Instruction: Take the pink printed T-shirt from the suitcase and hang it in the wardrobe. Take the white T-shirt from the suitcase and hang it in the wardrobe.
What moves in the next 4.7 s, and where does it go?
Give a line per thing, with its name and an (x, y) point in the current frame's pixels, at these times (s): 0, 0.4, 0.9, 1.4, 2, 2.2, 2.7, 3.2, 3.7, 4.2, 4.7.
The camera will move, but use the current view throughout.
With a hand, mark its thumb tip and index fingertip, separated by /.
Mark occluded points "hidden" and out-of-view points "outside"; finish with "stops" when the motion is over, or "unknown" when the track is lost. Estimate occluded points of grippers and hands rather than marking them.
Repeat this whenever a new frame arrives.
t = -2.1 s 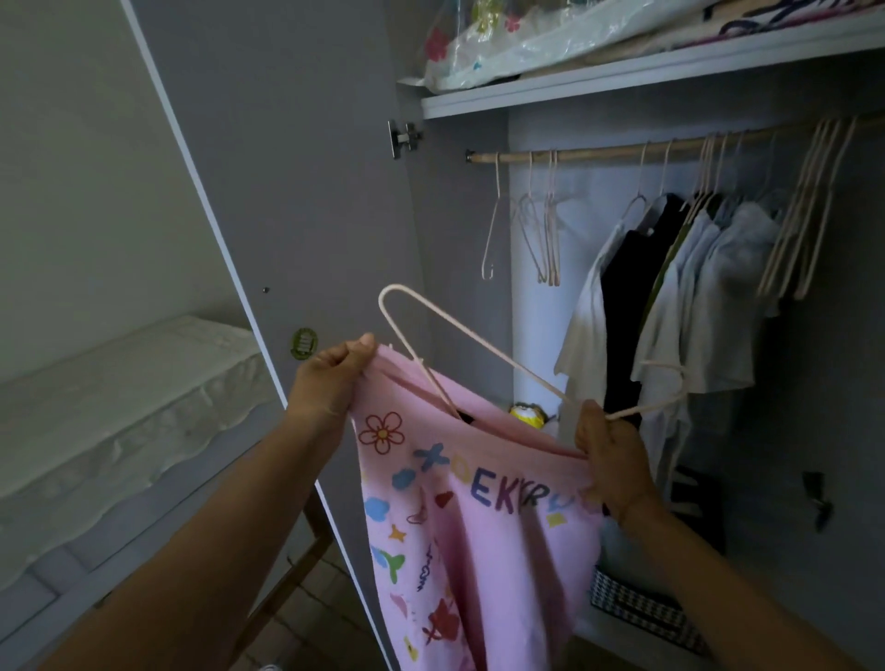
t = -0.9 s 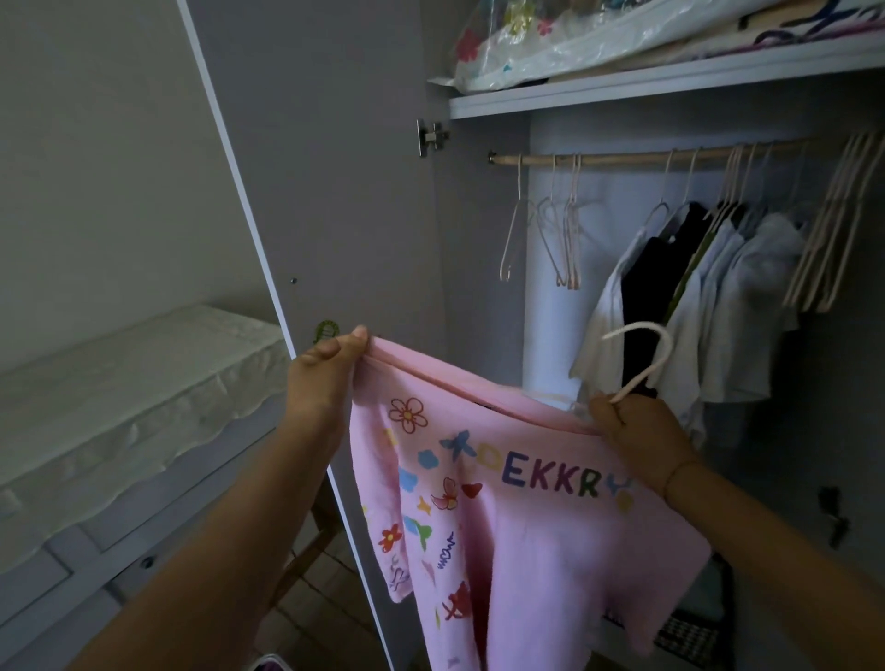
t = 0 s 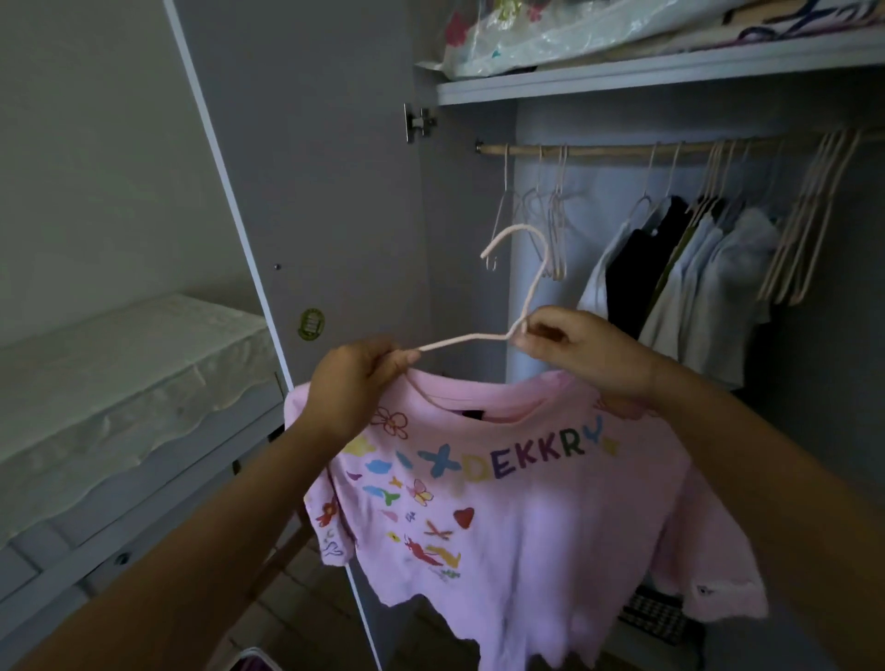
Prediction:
pink printed T-shirt: (519, 505) (485, 497) (499, 496) (527, 480) (570, 396) (580, 368) (589, 281) (583, 294) (559, 329) stops
pale pink hanger: (512, 336) (474, 310) (500, 303) (510, 315) (580, 272) (587, 256) (610, 184) (615, 196) (613, 199) (613, 199) hidden
left hand: (414, 348)/(402, 372) (375, 332)/(362, 354) (345, 343)/(349, 348) (528, 338)/(538, 364) (586, 306)/(590, 302) (591, 278)/(596, 278) (615, 194)/(619, 200) (613, 199)/(618, 207) (555, 232)/(555, 229) (415, 380)/(414, 372) (209, 623)/(209, 604)
right hand: (514, 338)/(520, 354) (594, 352)/(600, 372) (607, 344)/(634, 379) (563, 384)/(575, 421) (580, 309)/(569, 322) (585, 289)/(576, 302) (604, 217)/(598, 214) (598, 225)/(593, 222) (557, 248)/(578, 233) (444, 379)/(469, 350) (273, 614)/(290, 554)

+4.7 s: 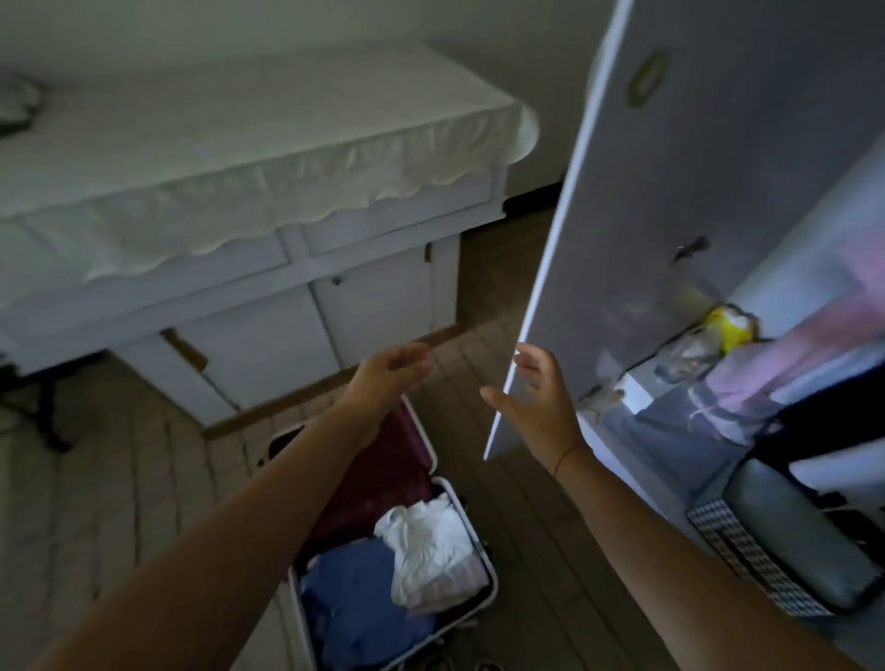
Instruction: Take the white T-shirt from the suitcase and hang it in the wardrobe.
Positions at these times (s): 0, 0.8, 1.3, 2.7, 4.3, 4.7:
white T-shirt: (426, 542) (426, 542) (422, 551) (373, 469) (807, 253) outside
left hand: (429, 367)/(427, 351) (392, 550)/(390, 549) (384, 515)/(384, 525) (407, 362)/(411, 379) outside outside
right hand: (483, 390)/(509, 347) (428, 538)/(437, 514) (395, 526)/(402, 502) (419, 375)/(403, 374) outside outside

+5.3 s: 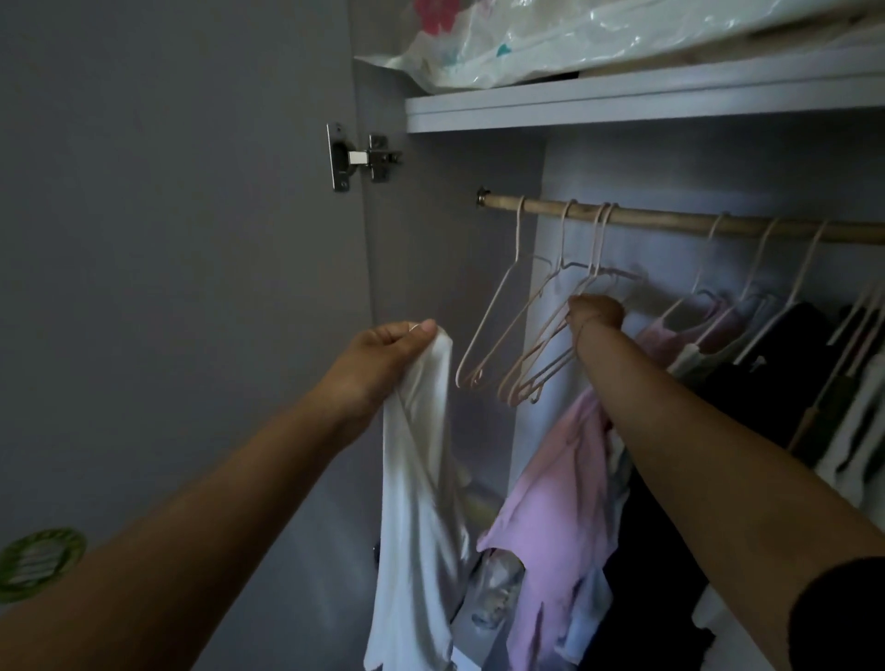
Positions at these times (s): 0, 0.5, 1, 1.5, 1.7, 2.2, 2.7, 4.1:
white T-shirt: (418, 505) (422, 541) outside outside outside outside outside outside
pale pink hanger: (574, 311) (582, 302) (596, 410) (596, 430) (592, 476) (636, 544) (549, 520) (535, 603)
left hand: (435, 323)/(447, 345) (418, 352)/(432, 371) (372, 438)/(387, 467) (331, 469)/(359, 499) (347, 461)/(365, 494) (407, 496)/(417, 516) (406, 546)/(381, 579) (389, 549)/(370, 586)
right hand: (575, 306)/(579, 296) (576, 297)/(575, 286) (581, 418)/(595, 407) (575, 454)/(586, 428) (573, 511)/(581, 455) (729, 536)/(698, 605) (622, 535)/(611, 607) (516, 556)/(557, 645)

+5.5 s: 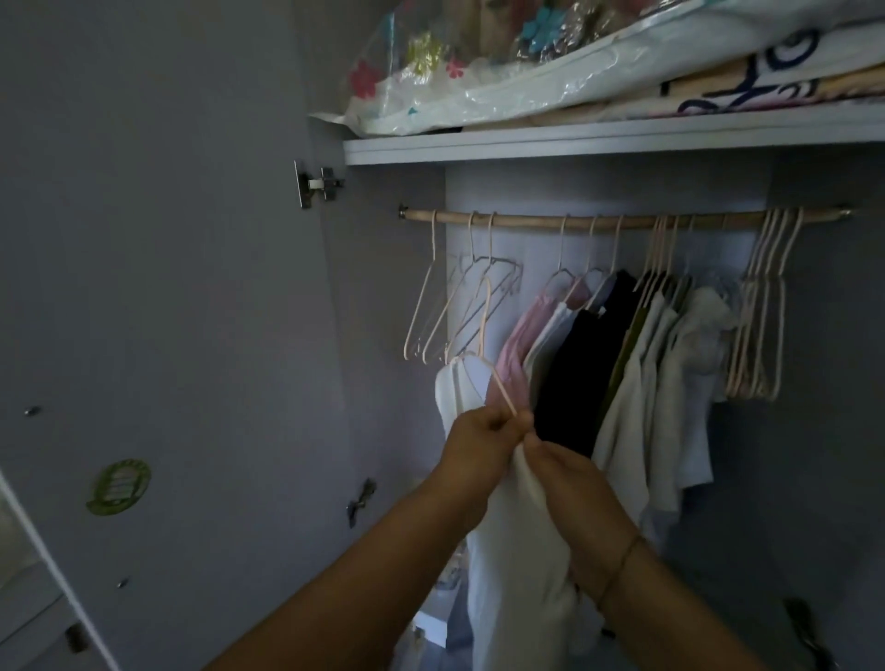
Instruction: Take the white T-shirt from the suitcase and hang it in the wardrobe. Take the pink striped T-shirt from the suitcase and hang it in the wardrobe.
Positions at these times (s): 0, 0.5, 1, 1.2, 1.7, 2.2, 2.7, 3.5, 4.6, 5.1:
white T-shirt: (512, 540) (502, 505) (487, 454) (471, 415) (517, 357) (516, 341) (488, 327) (513, 366) (469, 436) (469, 436)
pale pink hanger: (484, 362) (499, 377) (486, 320) (493, 309) (529, 272) (531, 269) (524, 253) (540, 276) hidden hidden
left hand: (530, 413)/(535, 435) (524, 423)/(534, 431) (490, 353)/(501, 354) (492, 322)/(502, 325) (527, 286)/(536, 286) (522, 290)/(532, 288) (507, 263)/(519, 264) (516, 306)/(521, 311) outside outside

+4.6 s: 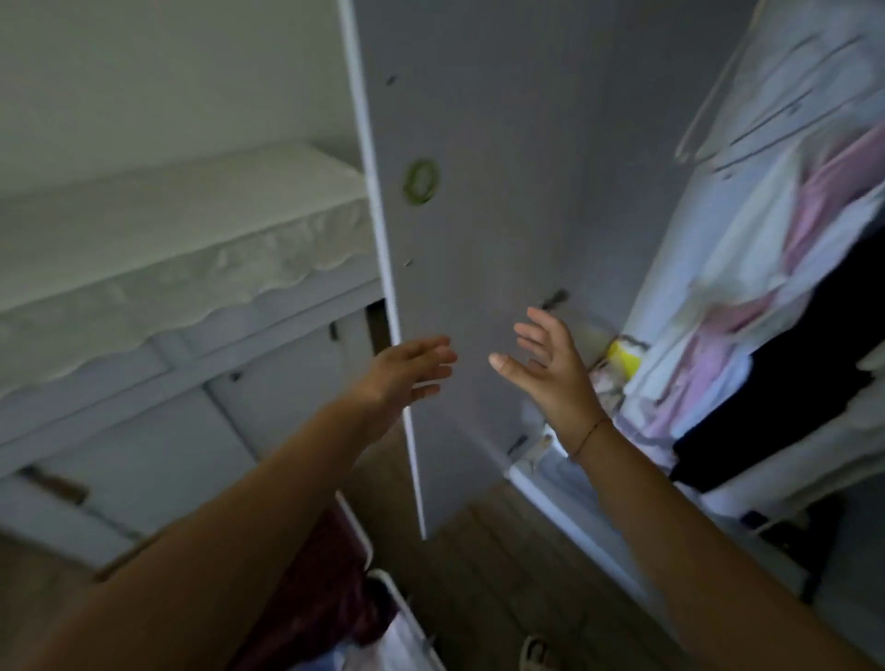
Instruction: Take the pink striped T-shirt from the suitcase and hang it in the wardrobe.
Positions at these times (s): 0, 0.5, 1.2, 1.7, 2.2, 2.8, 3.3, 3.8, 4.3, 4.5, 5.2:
pink striped T-shirt: (401, 647) (401, 647) (401, 647) outside outside (273, 650) (334, 572) (505, 437) (591, 335) (595, 314) (624, 215)
left hand: (445, 352)/(450, 340) (192, 653)/(196, 637) outside outside outside (199, 631)/(187, 619) (202, 567)/(186, 614) (442, 224)/(452, 255) (553, 88)/(562, 128) (632, 69)/(624, 109) (709, 21)/(703, 61)
right hand: (490, 360)/(520, 313) (300, 622)/(317, 567) outside/(359, 653) outside/(363, 658) (331, 648)/(335, 645) (202, 587)/(215, 577) (212, 397)/(254, 381) (688, 241)/(689, 291) (755, 146)/(762, 187) (816, 91)/(776, 112) unknown

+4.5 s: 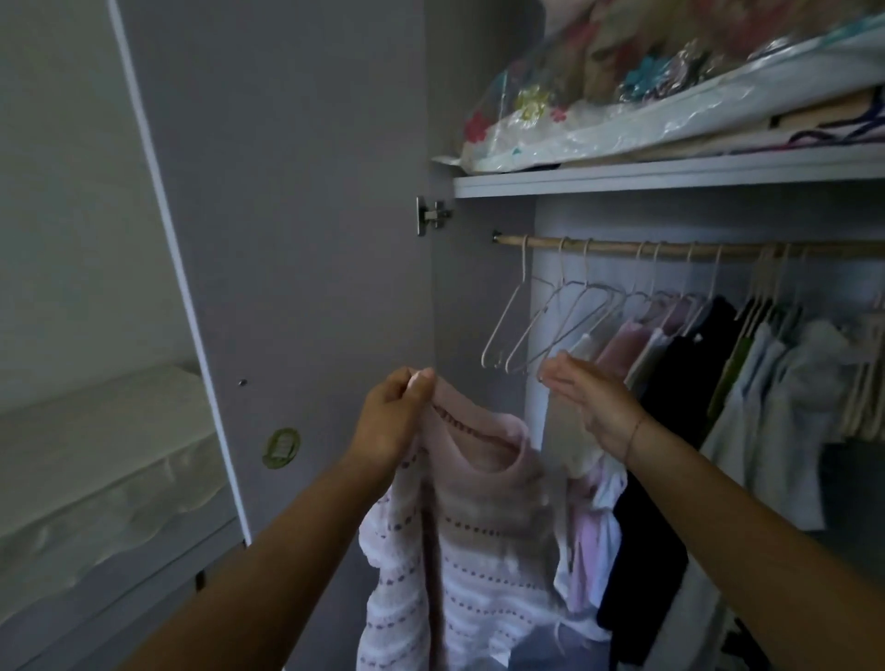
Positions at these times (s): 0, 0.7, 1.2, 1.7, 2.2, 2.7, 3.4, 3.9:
pink striped T-shirt: (463, 540) (483, 406) (498, 406) (459, 481) (442, 612) (454, 638) (465, 577) (495, 572)
pale pink hanger: (578, 311) (577, 299) (576, 292) (556, 342) (614, 414) (608, 389) (563, 384) (580, 450)
left hand: (430, 368)/(431, 394) (482, 310)/(488, 330) (487, 323)/(495, 338) (466, 359)/(473, 382) (470, 436)/(458, 465) (472, 453)/(452, 482) (463, 403)/(472, 430) (393, 418)/(400, 453)

